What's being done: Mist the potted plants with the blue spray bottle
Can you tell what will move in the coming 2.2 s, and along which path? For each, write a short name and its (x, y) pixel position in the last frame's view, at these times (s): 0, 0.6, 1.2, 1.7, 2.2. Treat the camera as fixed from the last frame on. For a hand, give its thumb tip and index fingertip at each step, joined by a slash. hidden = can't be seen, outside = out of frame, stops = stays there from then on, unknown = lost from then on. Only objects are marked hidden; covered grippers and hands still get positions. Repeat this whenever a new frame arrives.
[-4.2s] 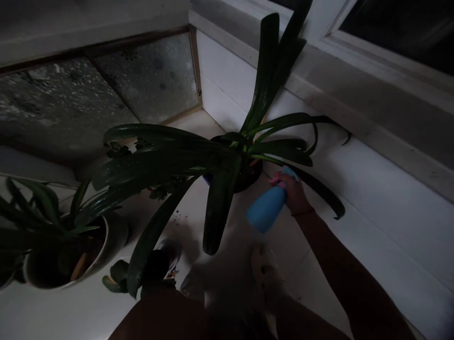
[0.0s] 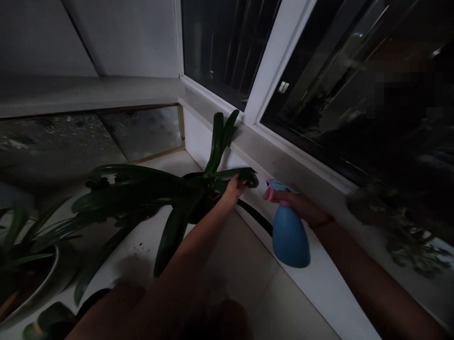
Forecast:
blue spray bottle: hidden (299, 240) (299, 242) (307, 258) (291, 257)
left hand: (239, 175)/(241, 175) (230, 181)/(237, 174) (221, 181)/(230, 174) stops

